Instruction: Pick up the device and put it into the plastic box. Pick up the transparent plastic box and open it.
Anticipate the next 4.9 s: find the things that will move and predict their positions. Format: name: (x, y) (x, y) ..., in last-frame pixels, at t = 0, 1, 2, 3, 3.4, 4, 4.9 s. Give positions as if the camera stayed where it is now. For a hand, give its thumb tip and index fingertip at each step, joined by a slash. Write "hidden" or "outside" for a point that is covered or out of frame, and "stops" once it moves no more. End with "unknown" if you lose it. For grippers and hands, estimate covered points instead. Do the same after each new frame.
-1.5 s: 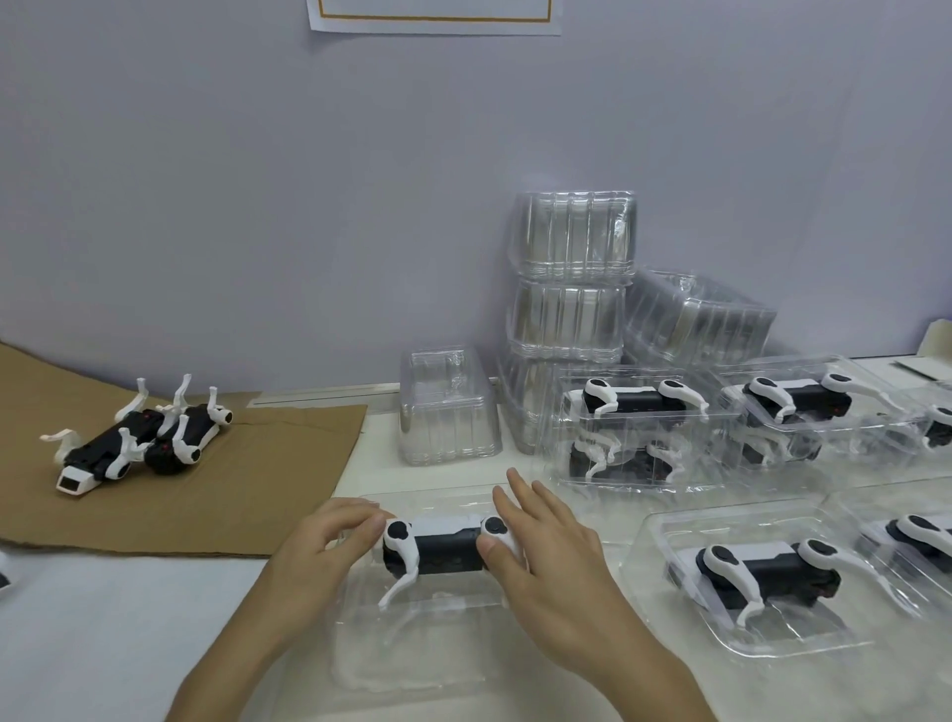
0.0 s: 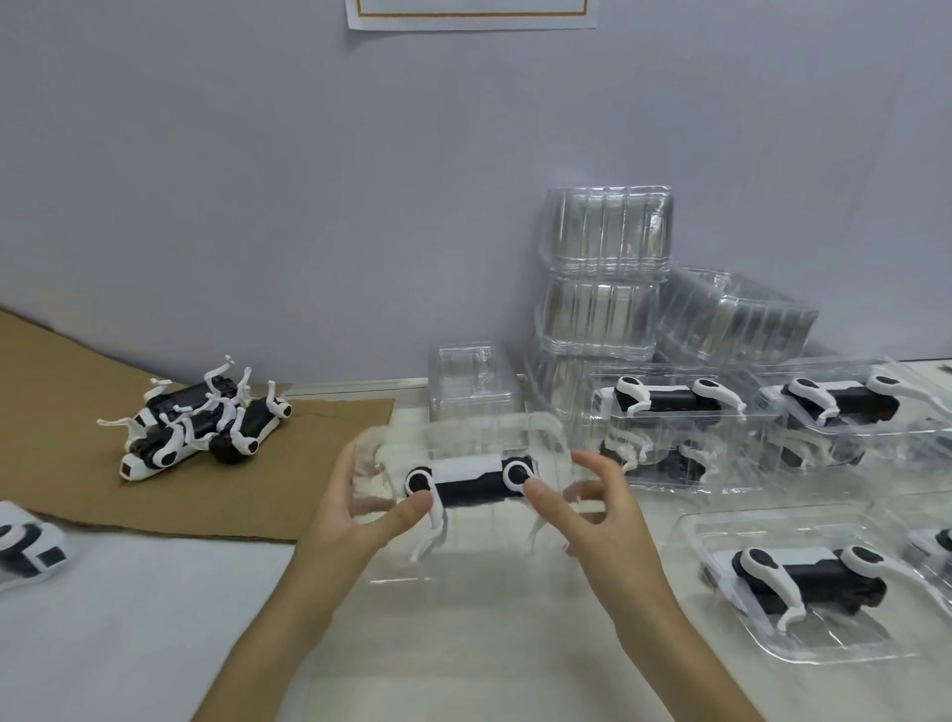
black and white robot dog: (470, 481) (489, 463) stops
clear plastic tray: (467, 503) (489, 488) stops
stack of clear plastic trays: (474, 387) (474, 387) (477, 380) (455, 435) (435, 484) (439, 419) (442, 403)
left hand: (428, 500)/(387, 421) (430, 517)/(410, 465) (468, 384)/(475, 382) unknown
right hand: (528, 477)/(560, 449) (520, 521)/(526, 459) (554, 503)/(542, 493) unknown

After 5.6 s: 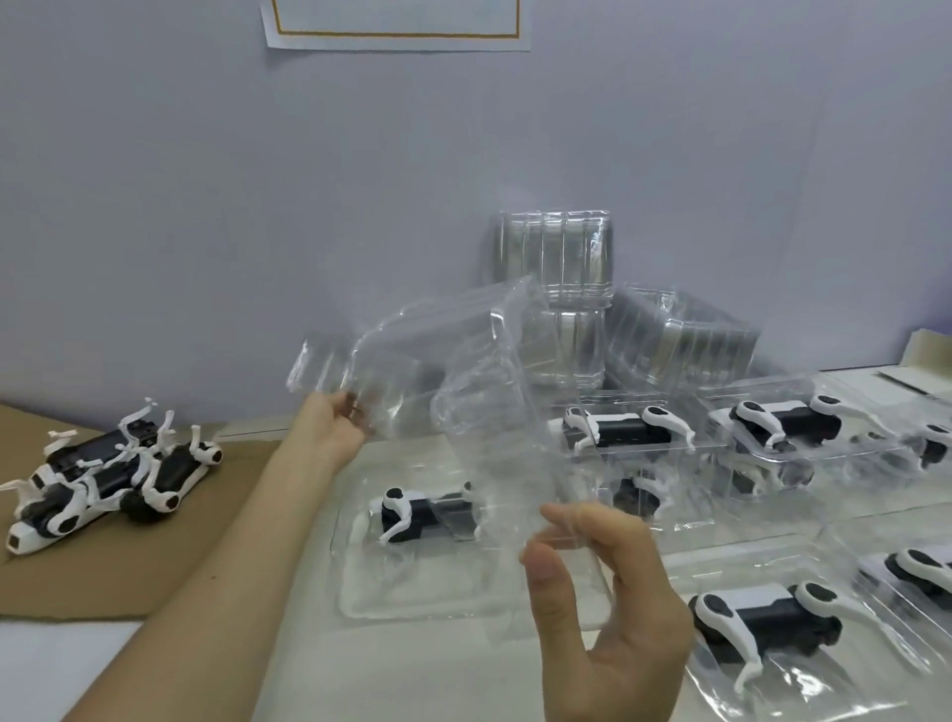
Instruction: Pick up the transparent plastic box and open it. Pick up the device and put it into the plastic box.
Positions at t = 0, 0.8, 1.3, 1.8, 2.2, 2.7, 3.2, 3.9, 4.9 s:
stack of clear plastic trays: (357, 380) (397, 425) stops
clear plastic tray: (483, 417) (415, 453) (401, 588) outside (401, 600) (405, 657) outside stops
black and white robot dog: (173, 478) (173, 478) (173, 478) (173, 478) (173, 478) (173, 478) (173, 478) (185, 476) (586, 467)
left hand: (350, 396)/(361, 386) (281, 415)/(350, 458) unknown
right hand: (536, 550)/(541, 524) (495, 541)/(493, 499) (462, 575)/(456, 535) (422, 665)/(390, 579) (484, 538)/(498, 490) (515, 522)/(508, 536) (499, 589)/(488, 565) (517, 545)/(527, 504) (579, 486)/(541, 464)

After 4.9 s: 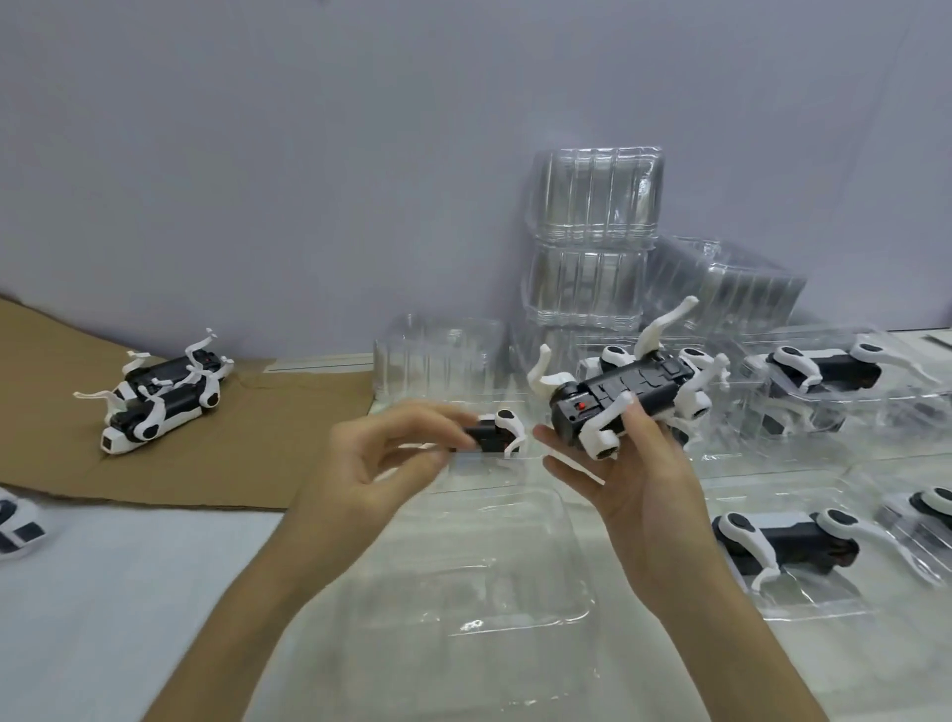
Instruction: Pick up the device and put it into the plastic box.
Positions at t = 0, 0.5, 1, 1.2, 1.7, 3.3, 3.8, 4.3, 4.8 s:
clear plastic tray: (473, 595) (491, 607) (487, 600) (487, 595) (479, 577) (434, 512) (447, 529) (458, 569) (464, 565)
black and white robot dog: (625, 390) (521, 413) (473, 522) (482, 539) (483, 522) (438, 488) (447, 505) (460, 534) (468, 529)
left hand: (446, 450)/(473, 450) (418, 519)/(430, 501) (407, 501)/(427, 503) (413, 496)/(432, 498) (394, 493)/(388, 543) (411, 522)/(354, 421) unknown
right hand: (620, 401)/(581, 388) (527, 462)/(543, 413) (490, 542)/(479, 489) (492, 554)/(477, 502) (547, 453)/(553, 465) (489, 495)/(539, 416) (512, 489)/(528, 441) (508, 501)/(534, 449) (515, 496)/(532, 446)

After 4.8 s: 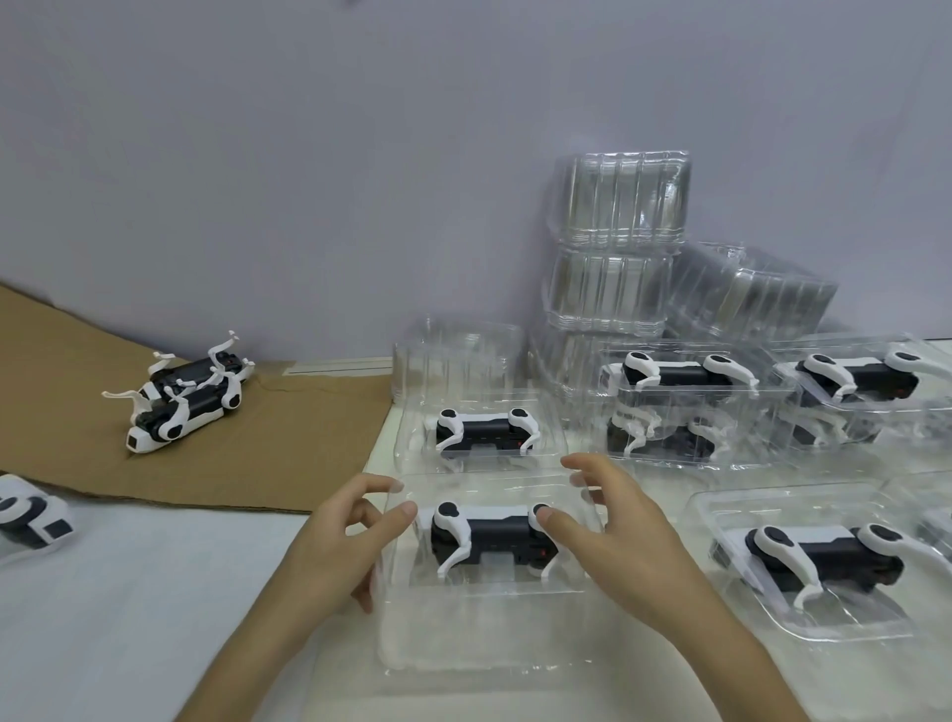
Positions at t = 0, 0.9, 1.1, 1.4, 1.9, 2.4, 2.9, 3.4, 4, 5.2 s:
black and white robot dog: (485, 430) (485, 430) (520, 428) (522, 431) (526, 433) (562, 432) (547, 434) stops
clear plastic tray: (482, 450) (482, 450) (529, 441) (527, 447) (527, 449) (562, 450) (546, 455) stops
clear plastic tray: (488, 573) (510, 595) (510, 595) (510, 595) (510, 595) (510, 595) (510, 596) (584, 592) (551, 567) hidden
black and white robot dog: (491, 536) (515, 554) (518, 552) (515, 555) (513, 556) (511, 555) (512, 559) (582, 553) (549, 550) hidden
left hand: (411, 499)/(409, 487) (437, 412)/(426, 392) (463, 431)/(435, 390) (474, 443)/(433, 394) (486, 449)/(473, 418) (528, 443)/(497, 416) (393, 473)/(409, 468) (393, 499)/(413, 509) (294, 421)/(284, 403) unknown
right hand: (539, 503)/(556, 452) (505, 552)/(491, 539) (505, 547)/(492, 540) (505, 546)/(493, 541) (505, 546)/(492, 545) (507, 544)/(491, 545) (472, 683)/(445, 577) (542, 644)/(533, 574) (487, 576)/(473, 532) (528, 517)/(524, 528)

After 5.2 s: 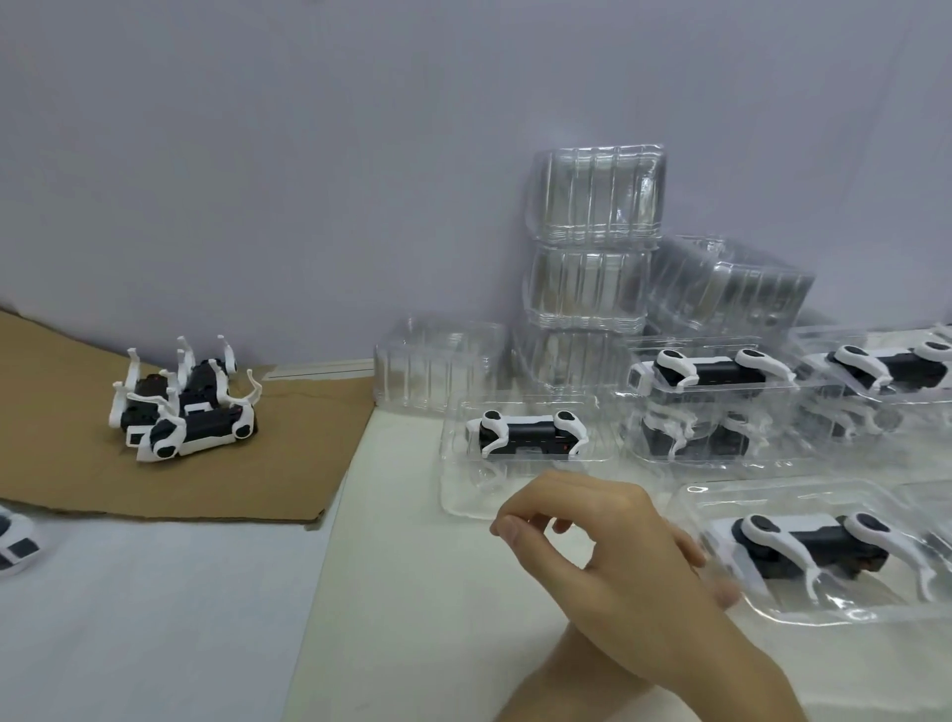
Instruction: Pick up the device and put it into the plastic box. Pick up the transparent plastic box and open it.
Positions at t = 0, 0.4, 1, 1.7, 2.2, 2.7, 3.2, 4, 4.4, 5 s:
stack of clear plastic trays: (440, 365) (440, 365) (440, 365) (440, 365) (439, 351) (417, 329) (492, 392) (498, 486) (514, 504) (521, 507)
black and white robot dog: (199, 430) (199, 430) (199, 430) (224, 426) (249, 425) stops
right hand: (502, 524)/(499, 534) (501, 527)/(497, 550) (498, 528)/(495, 550) (478, 545)/(475, 557) (469, 569)/(474, 587) (507, 496)/(526, 423) (518, 482)/(537, 467) (511, 523)/(537, 409) (485, 541)/(553, 410) (505, 532)/(557, 388)

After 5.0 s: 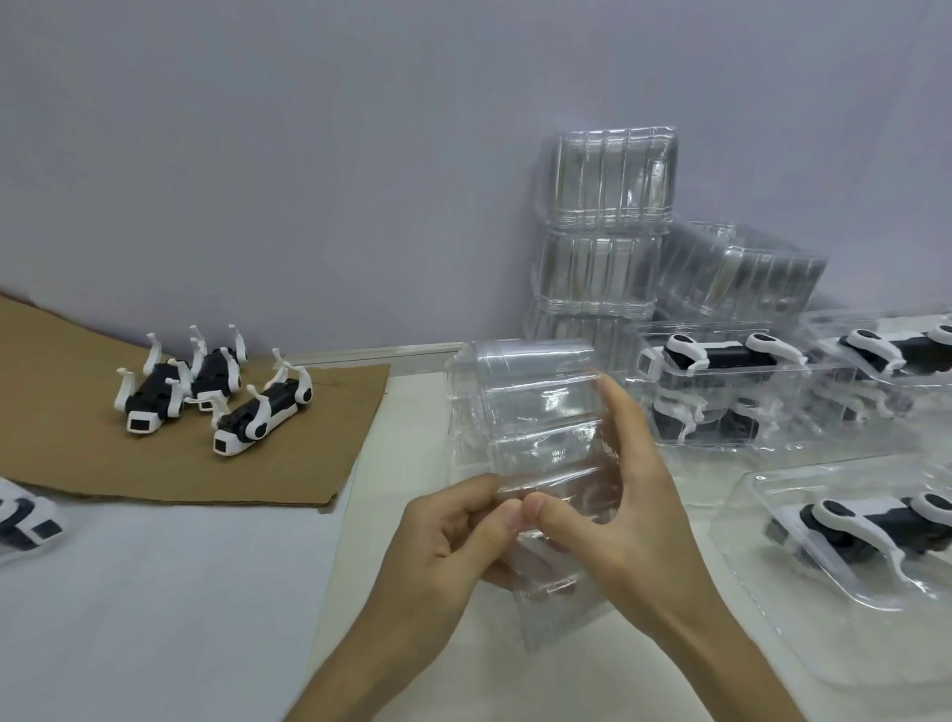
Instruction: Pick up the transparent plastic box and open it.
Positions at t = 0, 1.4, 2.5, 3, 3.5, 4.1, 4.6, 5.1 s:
stack of clear plastic trays: (538, 479) (467, 450) (429, 342) (440, 349) stops
small stack of clear plastic trays: hidden (602, 448) (581, 406) (590, 406) (536, 461) (516, 464) (586, 315) (454, 307)
clear plastic tray: hidden hidden hidden hidden hidden hidden (363, 472) (375, 455)
left hand: (520, 491)/(555, 503) (432, 473)/(457, 486) (438, 381)/(450, 378) (419, 377)/(437, 385) (477, 472)/(498, 458) (465, 473)/(461, 503) (303, 502)/(305, 498) (309, 476)/(335, 482)
right hand: (520, 508)/(570, 369) (599, 461)/(660, 342) (509, 498)/(626, 349) (517, 496)/(625, 351) (504, 489)/(570, 367) (506, 491)/(519, 437) (570, 384)/(579, 328) (468, 323)/(441, 302)

